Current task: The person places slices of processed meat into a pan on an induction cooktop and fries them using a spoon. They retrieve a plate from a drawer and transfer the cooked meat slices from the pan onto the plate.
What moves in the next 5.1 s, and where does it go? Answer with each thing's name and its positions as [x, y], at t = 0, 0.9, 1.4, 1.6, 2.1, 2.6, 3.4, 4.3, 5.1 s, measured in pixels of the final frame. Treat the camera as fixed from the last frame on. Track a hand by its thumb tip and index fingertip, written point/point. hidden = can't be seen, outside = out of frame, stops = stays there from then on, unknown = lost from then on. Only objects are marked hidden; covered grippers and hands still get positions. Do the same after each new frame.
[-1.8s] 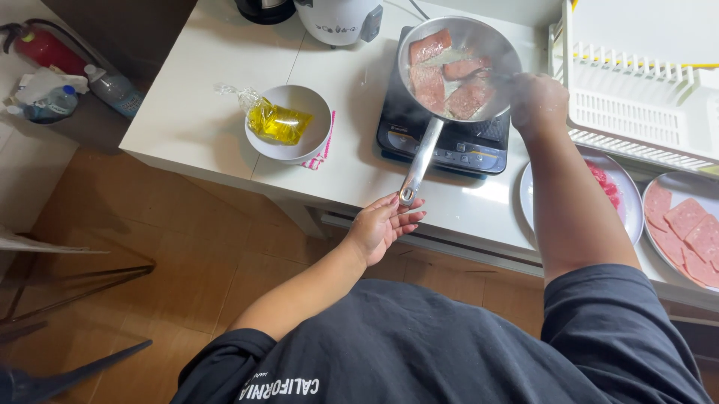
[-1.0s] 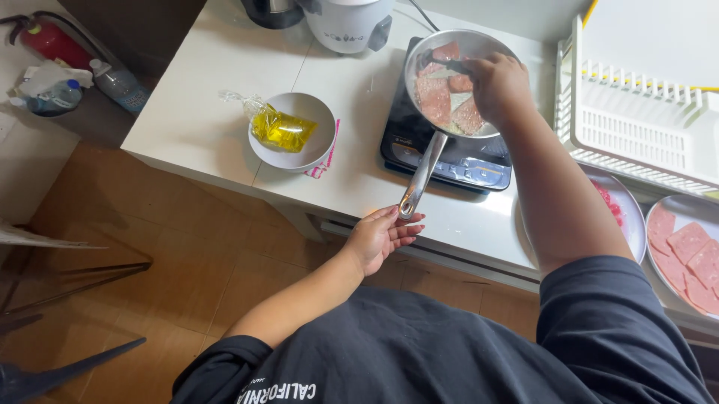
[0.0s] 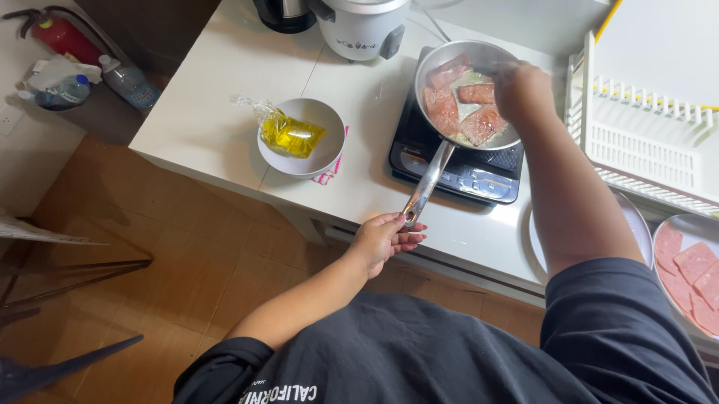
metal spoon with green handle: [485, 70] [497, 69] [489, 68] [493, 74] [501, 64] [506, 70] [486, 81] [485, 82] [511, 126]
left hand: [401, 216]/[417, 219] [397, 214]/[414, 217] [397, 216]/[411, 219] [398, 214]/[409, 217] [398, 217]/[409, 218] [396, 215]/[407, 216] [395, 211]/[405, 212] [394, 211]/[403, 211] [391, 204]/[402, 208]
right hand: [504, 79]/[500, 73] [510, 78]/[506, 73] [507, 74]/[503, 70] [506, 80]/[501, 79] [517, 72]/[513, 69] [525, 83]/[523, 85] [508, 88]/[506, 83] [511, 97]/[503, 86] [537, 141]/[530, 135]

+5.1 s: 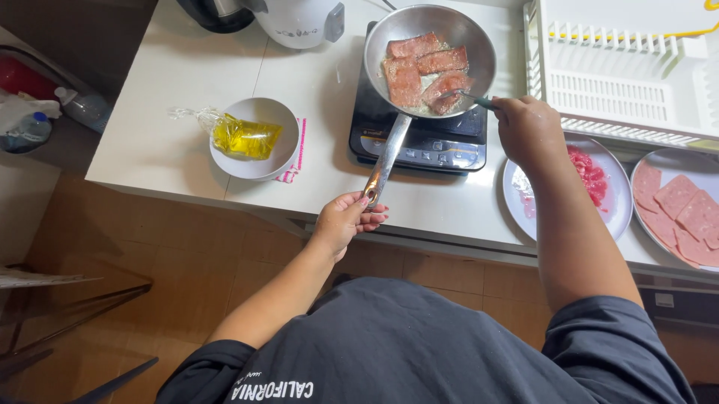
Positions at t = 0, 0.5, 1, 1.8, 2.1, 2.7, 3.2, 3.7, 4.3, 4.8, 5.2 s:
stainless steel frying pan: [430, 63] [431, 63] [434, 62] [390, 154] stops
metal spoon with green handle: [472, 98] [475, 93] [539, 105] [604, 250] [635, 294] [629, 295] [600, 286] [606, 295] [538, 298] [530, 314] [553, 334]
wooden drawer with white front: [421, 244] [421, 244] [421, 244] [421, 244] [421, 244] [439, 242] [443, 239] [449, 260] [456, 296] [447, 294] [447, 294]
empty pale lavender plate: hidden hidden hidden hidden hidden hidden hidden [445, 277] [445, 277] [420, 294] [412, 286]
left hand: [364, 198]/[376, 200] [364, 197]/[376, 198] [365, 194]/[376, 196] [359, 253]/[364, 264] [371, 261]/[372, 261] [397, 242]/[402, 241] [394, 231]/[393, 228] [393, 257]/[394, 263] [369, 327]/[373, 331] [364, 306]/[345, 303] [361, 299]/[347, 302]
right hand: [500, 110]/[494, 104] [503, 103]/[499, 100] [546, 153]/[537, 139] [572, 273]/[560, 276] [598, 309]/[587, 322] [605, 311]/[606, 329] [583, 305]/[587, 320] [586, 310]/[595, 325] [525, 318]/[534, 329] [517, 334]/[524, 346] [534, 350]/[538, 362]

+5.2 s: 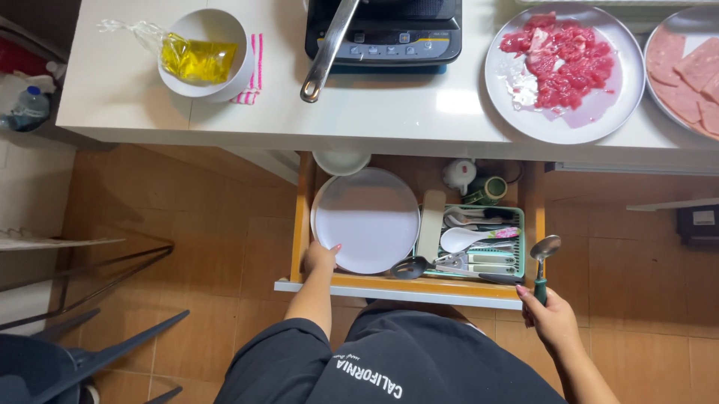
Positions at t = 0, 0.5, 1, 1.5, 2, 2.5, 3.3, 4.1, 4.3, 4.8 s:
metal spoon with green handle: [541, 270] [512, 254] [509, 235] [587, 285] [627, 259] outside outside outside [691, 70] [546, 87]
wooden drawer with white front: [416, 228] [416, 228] [416, 228] [416, 228] [397, 235] [402, 206] [391, 171] [377, 167] [377, 167] hidden
empty pale lavender plate: [366, 220] [365, 227] [408, 283] [441, 328] [467, 253] [534, 168] [570, 116] [540, 109] [510, 103] [417, 80]
bowl holding a bag of oil: [206, 55] [206, 55] [206, 55] [206, 55] [206, 55] [206, 55] [206, 55] [206, 55] [206, 55] [255, 86]
left hand: [341, 247]/[328, 251] [339, 248]/[333, 253] [353, 286]/[348, 284] [377, 310]/[370, 305] [351, 289]/[356, 295] [348, 231]/[353, 231] [366, 176]/[369, 168] [300, 167]/[300, 163] [228, 122]/[223, 125] [236, 116]/[237, 112]
right hand: [519, 288]/[524, 301] [493, 274]/[502, 289] [489, 261]/[482, 252] [525, 284]/[510, 262] [553, 255]/[550, 236] [627, 178]/[621, 163] [666, 124]/[659, 112] [649, 102]/[642, 92] [620, 88]/[610, 76] [511, 83]/[503, 66]

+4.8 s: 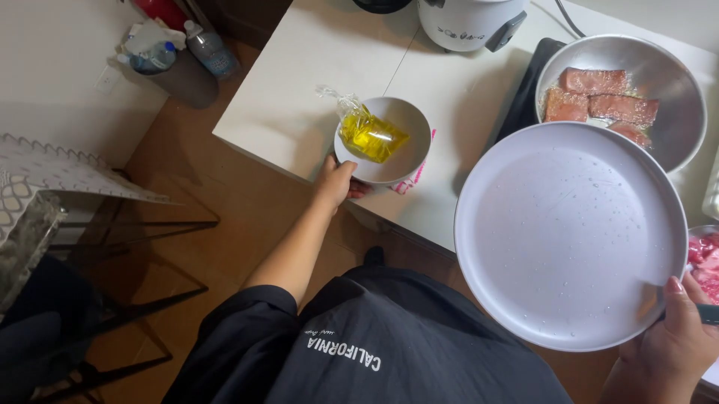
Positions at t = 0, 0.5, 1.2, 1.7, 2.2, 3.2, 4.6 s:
stainless steel frying pan: [620, 101] [620, 101] [620, 101] [620, 101] [620, 101] [609, 76] [615, 76]
metal spoon with green handle: [709, 314] [679, 302] [637, 285] [507, 184] [598, 227] [590, 116] [593, 104]
empty pale lavender plate: [571, 236] [560, 243] [472, 208] [369, 163] [365, 137] [378, 122] [378, 122]
bowl holding a bag of oil: [382, 141] [319, 85] [301, 33] stops
wide fried meat slice: [566, 107] [566, 107] [566, 107] [566, 107] [566, 107] [566, 107] [555, 91]
left hand: [352, 162]/[349, 153] [292, 111]/[289, 101] [274, 125]/[294, 141] [292, 140]/[305, 134] [307, 130]/[307, 133] [480, 191]/[489, 198] [483, 193]/[491, 197]
right hand: [669, 288]/[662, 262] [655, 288]/[651, 260] [559, 249]/[561, 229] [459, 193]/[463, 173] [552, 234]/[538, 229] [622, 145]/[623, 126] [634, 122]/[624, 108]

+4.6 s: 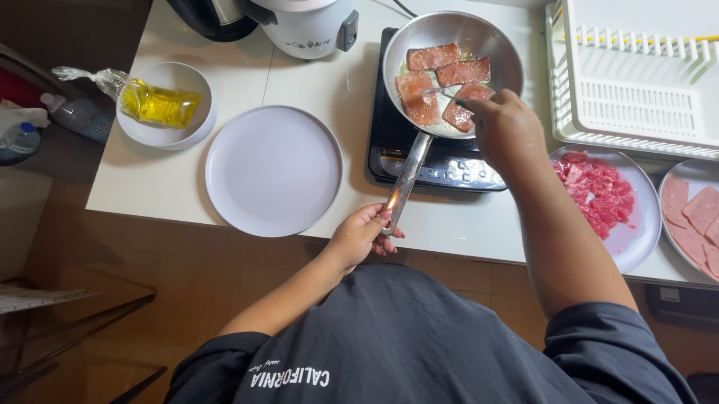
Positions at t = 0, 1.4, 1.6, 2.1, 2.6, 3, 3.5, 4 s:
stainless steel frying pan: [453, 75] [458, 73] [454, 83] [454, 83] [454, 83] [465, 87] stops
metal spoon with green handle: [452, 99] [427, 133] [309, 208] [317, 194] [334, 184] stops
left hand: [386, 212]/[397, 210] [367, 206]/[385, 209] [349, 236]/[358, 240] [325, 254]/[331, 258] [373, 218]/[380, 215] [400, 204]/[408, 208] [397, 194]/[408, 197] [398, 192]/[409, 197]
right hand: [478, 113]/[467, 103] [440, 187]/[436, 157] [341, 241]/[330, 214] [333, 229]/[330, 202] [466, 224]/[468, 214] [486, 200]/[495, 172] [485, 199]/[497, 172] [477, 203]/[486, 171]

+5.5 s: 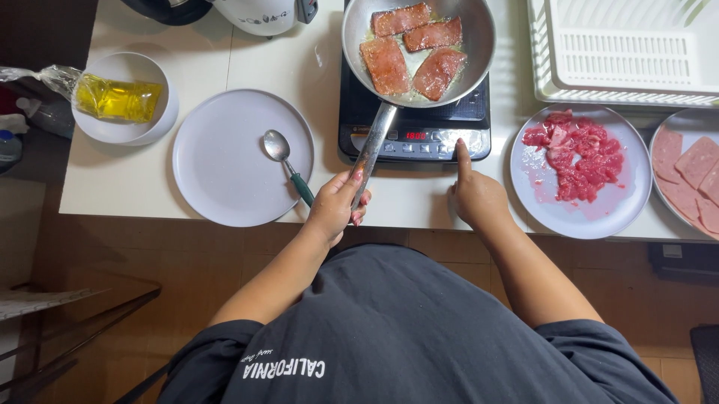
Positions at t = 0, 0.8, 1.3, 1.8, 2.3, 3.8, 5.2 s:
stainless steel frying pan: [419, 40] [420, 40] [414, 38] [411, 24] stops
left hand: [358, 172]/[371, 178] [359, 170]/[372, 179] [341, 183]/[360, 192] [332, 231]/[351, 248] [309, 294]/[302, 307] [388, 263]/[375, 257] [569, 216]/[552, 224]
right hand: [457, 189]/[466, 140] [428, 195]/[436, 149] [421, 204]/[423, 175] [411, 237]/[408, 227] [454, 273]/[456, 269] [518, 353]/[519, 349] outside

